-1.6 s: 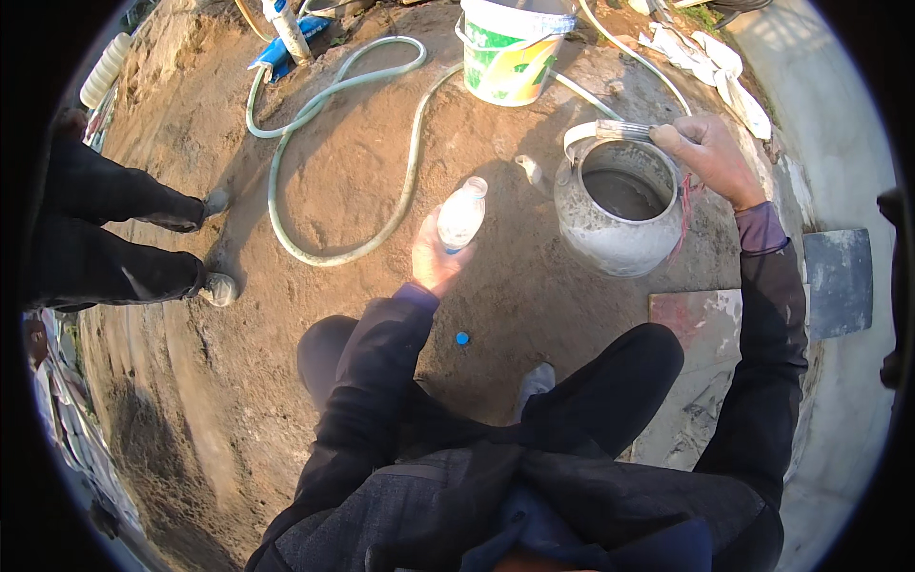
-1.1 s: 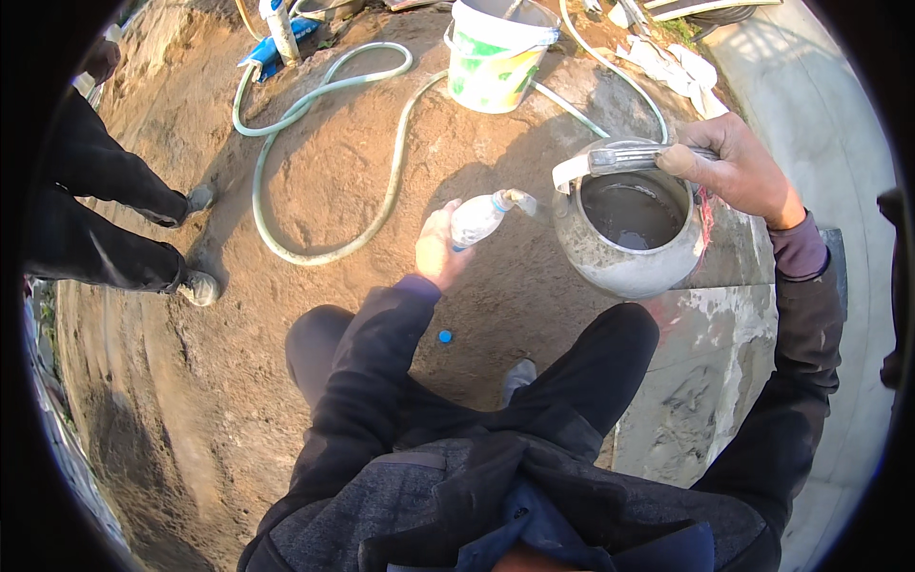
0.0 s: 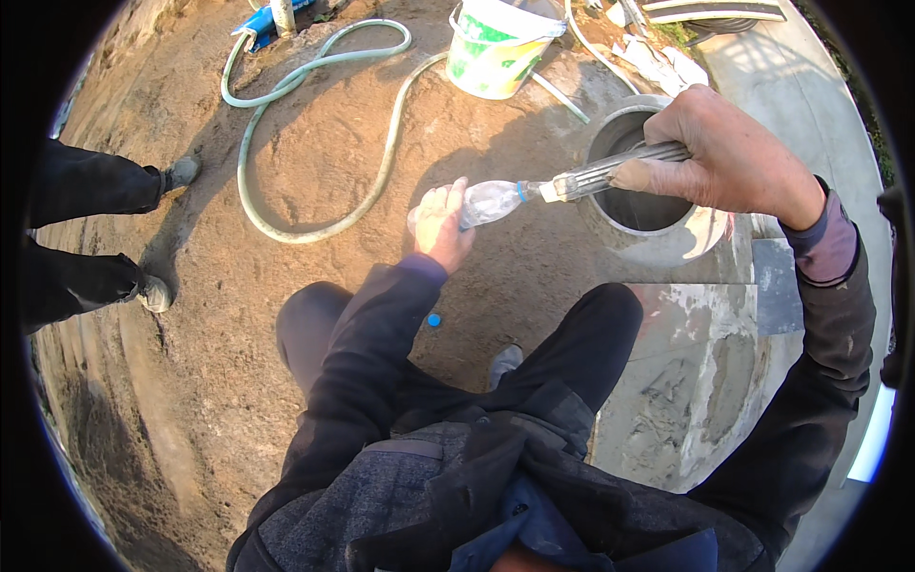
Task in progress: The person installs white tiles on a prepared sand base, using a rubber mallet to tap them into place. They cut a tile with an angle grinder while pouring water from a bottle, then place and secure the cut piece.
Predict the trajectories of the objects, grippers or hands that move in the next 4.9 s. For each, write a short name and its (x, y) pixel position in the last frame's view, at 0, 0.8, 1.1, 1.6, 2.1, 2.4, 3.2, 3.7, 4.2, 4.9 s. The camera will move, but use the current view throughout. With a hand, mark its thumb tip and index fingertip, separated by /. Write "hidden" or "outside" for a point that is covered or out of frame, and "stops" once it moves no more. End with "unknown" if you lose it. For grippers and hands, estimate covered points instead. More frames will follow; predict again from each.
metal kettle: (650, 182) (648, 177) (650, 175) (646, 173) (645, 174) (646, 174) (640, 168) stops
right hand: (624, 183)/(685, 156) (620, 186)/(681, 159) (618, 190)/(679, 162) (614, 191)/(673, 162) (610, 191)/(674, 162) (609, 189)/(672, 161) (598, 187)/(664, 153) (599, 186)/(652, 153) (592, 191)/(662, 160) (591, 193)/(649, 159)

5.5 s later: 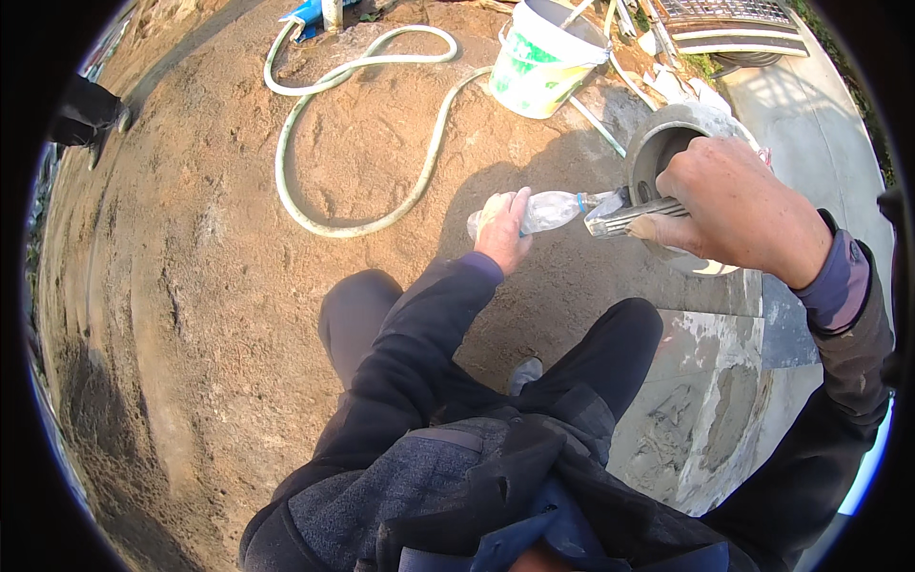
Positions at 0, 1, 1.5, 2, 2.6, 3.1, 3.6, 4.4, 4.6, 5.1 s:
clear plastic bottle: (538, 213) (394, 166) (416, 171) (452, 226) hidden hidden hidden hidden hidden hidden
blue bottle cap: (463, 327) (463, 327) (456, 331) (510, 217) hidden hidden hidden hidden hidden hidden
metal kettle: (689, 183) (507, 172) stops
left hand: (526, 234)/(526, 191) (447, 191)/(411, 161) (470, 201)/(428, 172) (501, 250)/(448, 216) unknown
right hand: (641, 224)/(693, 196) (458, 300)/(470, 289) (457, 340)/(461, 328) (507, 226)/(507, 227) unknown

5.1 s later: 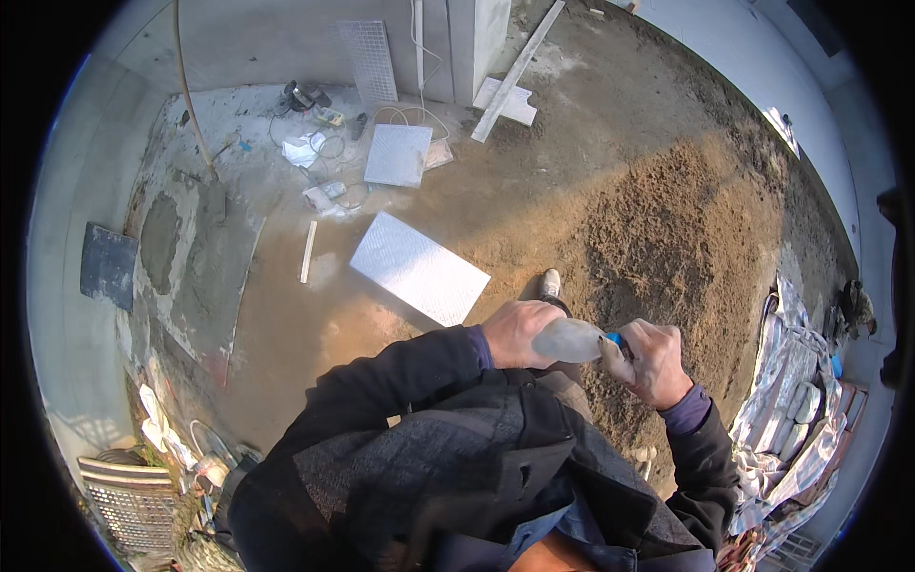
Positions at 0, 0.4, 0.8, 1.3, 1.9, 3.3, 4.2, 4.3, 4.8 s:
clear plastic bottle: (568, 340) (536, 246) (469, 216) (443, 206) (473, 271) (446, 309) (443, 318) (445, 317) (468, 324)
blue bottle cap: (613, 342) (559, 221) (464, 188) (427, 200) (466, 276) (439, 327) (434, 332) (435, 331) (458, 337)
handheld electric tile cutter: (325, 196) (325, 196) (325, 196) (325, 196) (325, 196) (325, 196) (327, 196) (328, 198) (326, 215)
left hand: (554, 356)/(563, 320) (544, 261)/(522, 231) (489, 215)/(453, 217) (450, 185)/(426, 213) (468, 256)/(467, 275) (443, 295)/(441, 309) (443, 301)/(443, 318) (444, 300)/(444, 317) (466, 306)/(466, 324)
right hand: (603, 346)/(625, 346) (625, 159)/(646, 173) (585, 146)/(591, 144) (482, 107)/(480, 107) (441, 198)/(446, 189) (323, 165)/(324, 165) (309, 178)/(312, 181) (314, 186)/(316, 188) (309, 200)/(317, 205)

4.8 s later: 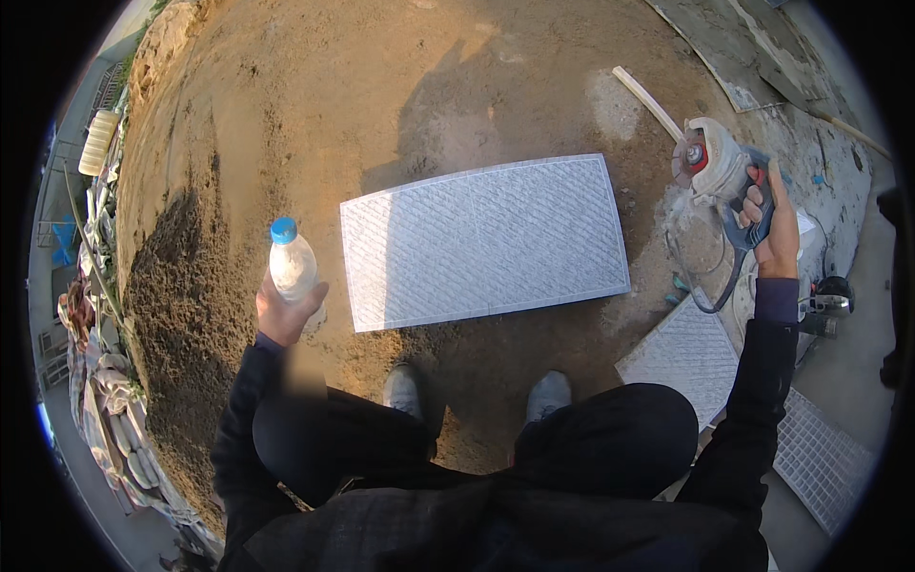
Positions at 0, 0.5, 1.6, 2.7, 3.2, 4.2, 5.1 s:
clear plastic bottle: (293, 267) (343, 284) (386, 296) (395, 298) (400, 293) (443, 228) (446, 227)
blue bottle cap: (283, 230) (338, 246) (393, 262) (405, 267) (411, 260) (457, 203) (458, 202)
handheld electric tile cutter: (723, 174) (549, 234) (496, 164) (492, 163) (494, 163) (494, 159) (494, 155)
left hand: (325, 288)/(302, 262) (367, 308)/(350, 278) (399, 322)/(391, 296) (406, 323)/(397, 300) (409, 317)/(396, 294) (450, 247)/(426, 235) (448, 245)/(432, 233)
right hand: (773, 172)/(751, 177) (606, 181)/(595, 202) (496, 133)/(510, 151) (493, 130)/(507, 147) (490, 129)/(505, 148) (491, 121)/(504, 142) (489, 116)/(504, 135)

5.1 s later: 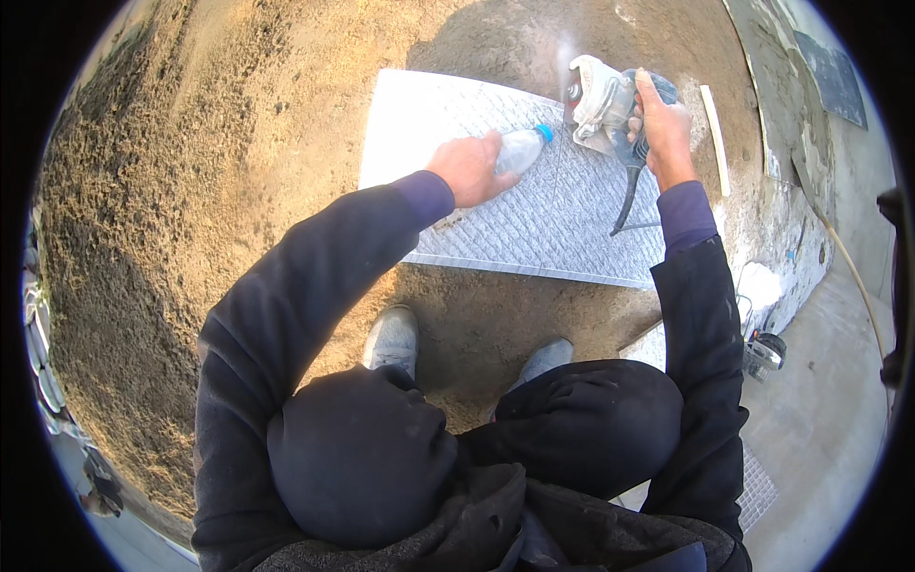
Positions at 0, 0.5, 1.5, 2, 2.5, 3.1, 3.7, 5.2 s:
clear plastic bottle: (515, 153) (515, 153) (515, 153) (515, 158) (513, 162) (512, 168) (511, 171) (507, 186)
blue bottle cap: (543, 133) (544, 134) (545, 134) (544, 139) (544, 144) (541, 151) (540, 156) (538, 172)
handheld electric tile cutter: (610, 109) (609, 108) (610, 119) (609, 123) (607, 130) (605, 137) (606, 141) (603, 161)
left hand: (513, 177)/(488, 152) (515, 176)/(488, 152) (517, 175)/(490, 152) (513, 179)/(489, 156) (511, 183)/(487, 159) (508, 187)/(484, 164) (504, 194)/(482, 169) (500, 206)/(479, 183)
right hand: (637, 73)/(633, 97) (632, 73)/(629, 100) (634, 89)/(629, 111) (632, 97)/(627, 112) (632, 103)/(626, 119) (631, 111)/(625, 132) (632, 118)/(625, 139) (634, 142)/(628, 164)

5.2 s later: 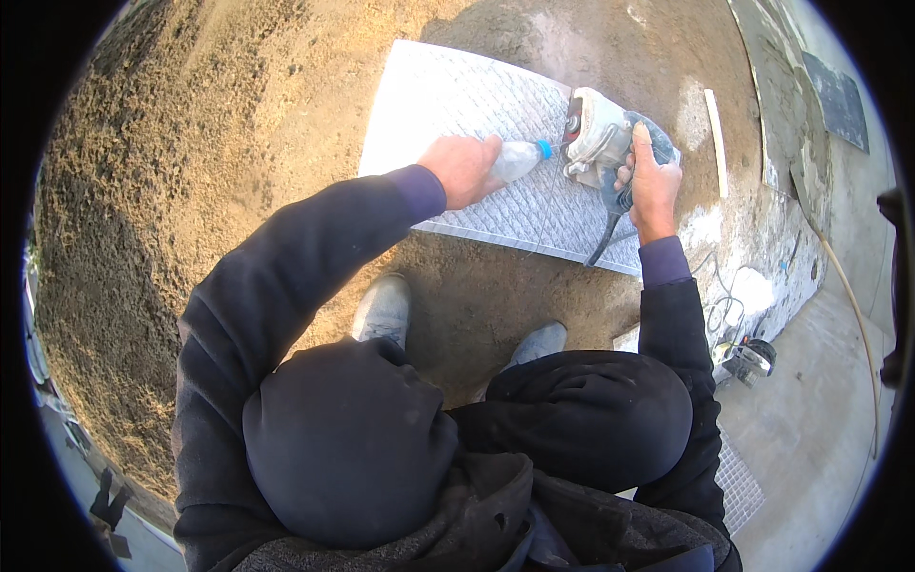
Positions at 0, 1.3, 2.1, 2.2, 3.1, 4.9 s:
clear plastic bottle: (512, 162) (506, 172) (503, 182) (501, 183) (503, 188) (501, 204)
blue bottle cap: (543, 150) (538, 160) (535, 171) (535, 172) (535, 179) (534, 198)
handheld electric tile cutter: (608, 143) (605, 156) (602, 164) (602, 166) (599, 177) (596, 199)
left hand: (503, 179)/(484, 156) (498, 186)/(479, 164) (495, 197)/(476, 174) (493, 199)/(474, 175) (488, 206)/(476, 183) (486, 219)/(473, 195)
right hand: (638, 126)/(631, 148) (633, 142)/(625, 161) (632, 150)/(624, 171) (632, 153)/(624, 174) (631, 167)/(621, 187) (627, 196)/(617, 211)

